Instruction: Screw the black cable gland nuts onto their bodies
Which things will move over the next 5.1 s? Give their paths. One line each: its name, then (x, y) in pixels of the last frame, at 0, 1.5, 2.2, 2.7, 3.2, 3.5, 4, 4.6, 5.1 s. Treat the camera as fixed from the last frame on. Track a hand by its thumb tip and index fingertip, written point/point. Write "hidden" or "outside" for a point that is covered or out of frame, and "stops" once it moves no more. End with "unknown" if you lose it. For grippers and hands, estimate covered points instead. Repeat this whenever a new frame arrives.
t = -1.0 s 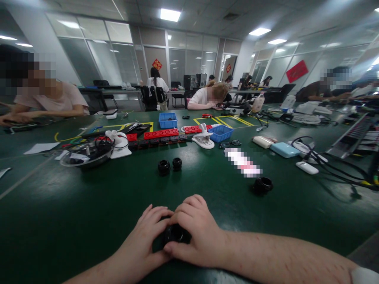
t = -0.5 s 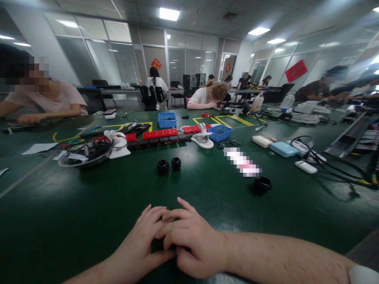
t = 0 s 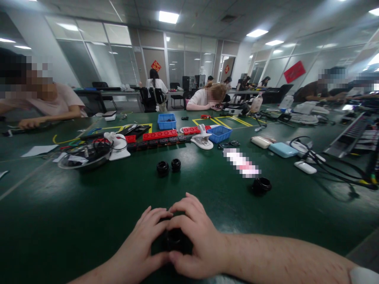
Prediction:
right hand: (171, 257)/(166, 229) (173, 255)/(162, 231) (175, 256)/(163, 247) (180, 262)/(170, 266) (162, 263)/(166, 221) (168, 255)/(163, 233) (179, 257)/(169, 256) (165, 260)/(165, 224) (177, 254)/(167, 244)

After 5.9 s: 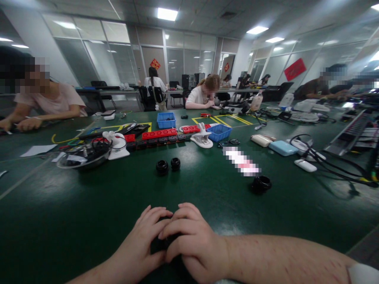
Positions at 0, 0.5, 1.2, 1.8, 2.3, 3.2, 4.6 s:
black cable gland nut: (172, 238) (174, 237) (172, 237) (174, 233) (175, 236) (176, 237) (183, 237)
black cable gland body: (172, 242) (172, 241) (172, 240) (173, 239) (173, 240) (176, 245) (184, 244)
left hand: (169, 249)/(178, 223) (167, 249)/(178, 222) (167, 252)/(178, 226) (173, 256)/(177, 223) (165, 249)/(178, 222) (163, 244)/(176, 216) (179, 228)/(190, 205)
right hand: (181, 254)/(169, 262) (166, 255)/(164, 231) (176, 254)/(170, 265) (158, 267)/(165, 219) (168, 256)/(166, 233) (189, 219)/(176, 207) (182, 261)/(174, 230)

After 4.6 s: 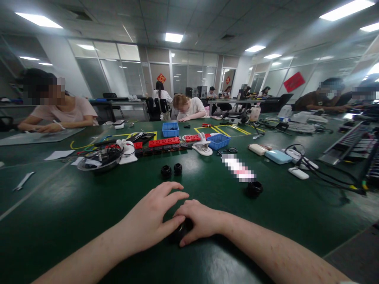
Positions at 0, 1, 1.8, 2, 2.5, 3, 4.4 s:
black cable gland nut: (182, 226) (182, 223) (182, 227) (180, 225) (183, 222) (177, 226) (171, 227)
left hand: (179, 216)/(189, 199) (187, 231)/(175, 221) (173, 234)/(186, 227) (177, 236)/(180, 223) (188, 223)/(176, 220) (179, 230)/(185, 217) (179, 242)/(183, 221)

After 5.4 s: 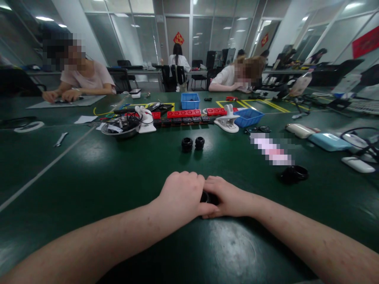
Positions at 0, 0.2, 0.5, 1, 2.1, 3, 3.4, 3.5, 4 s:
black cable gland body: (210, 200) (207, 199) (204, 203) (205, 203) (203, 205) (209, 201) (205, 201) stops
left hand: (217, 208)/(197, 189) (220, 208)/(203, 186) (201, 207)/(219, 196) (205, 212)/(203, 198) (203, 204)/(218, 195) (217, 204)/(195, 193) (213, 207)/(216, 197) (205, 206)/(215, 201) (202, 206)/(212, 199)

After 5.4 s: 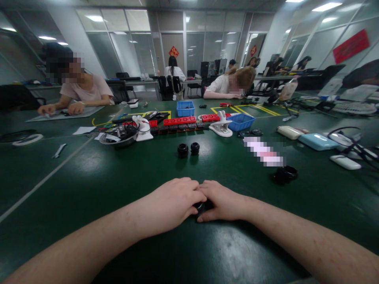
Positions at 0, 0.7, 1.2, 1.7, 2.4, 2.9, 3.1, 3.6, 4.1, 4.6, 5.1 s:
left hand: (195, 212)/(205, 207) (212, 210)/(199, 195) (194, 212)/(212, 208) (204, 215)/(195, 197) (205, 211)/(205, 197) (196, 209)/(209, 207) (197, 211)/(207, 203) (204, 209)/(194, 199) (198, 211)/(206, 195) (198, 213)/(208, 205) (204, 211)/(191, 198)

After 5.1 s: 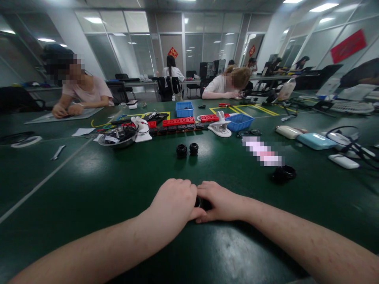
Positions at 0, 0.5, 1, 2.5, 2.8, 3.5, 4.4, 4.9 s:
black cable gland nut: (198, 202) (197, 202) (194, 204) (203, 179) (203, 185) (207, 191) (205, 190) (180, 190)
black cable gland body: (202, 206) (200, 212) (189, 209) (183, 193) (182, 192) (183, 192) (180, 196) (180, 196)
left hand: (203, 212)/(190, 199) (205, 199)/(181, 191) (194, 223)/(194, 197) (187, 202)/(187, 185) (187, 201)/(186, 184) (187, 201)/(187, 184) (187, 202)/(178, 174) (185, 203)/(178, 175)
right hand: (197, 224)/(195, 205) (199, 230)/(192, 199) (186, 227)/(183, 187) (199, 184)/(204, 182) (201, 193)/(195, 179) (206, 202)/(203, 188) (194, 202)/(195, 176) (178, 200)/(174, 180)

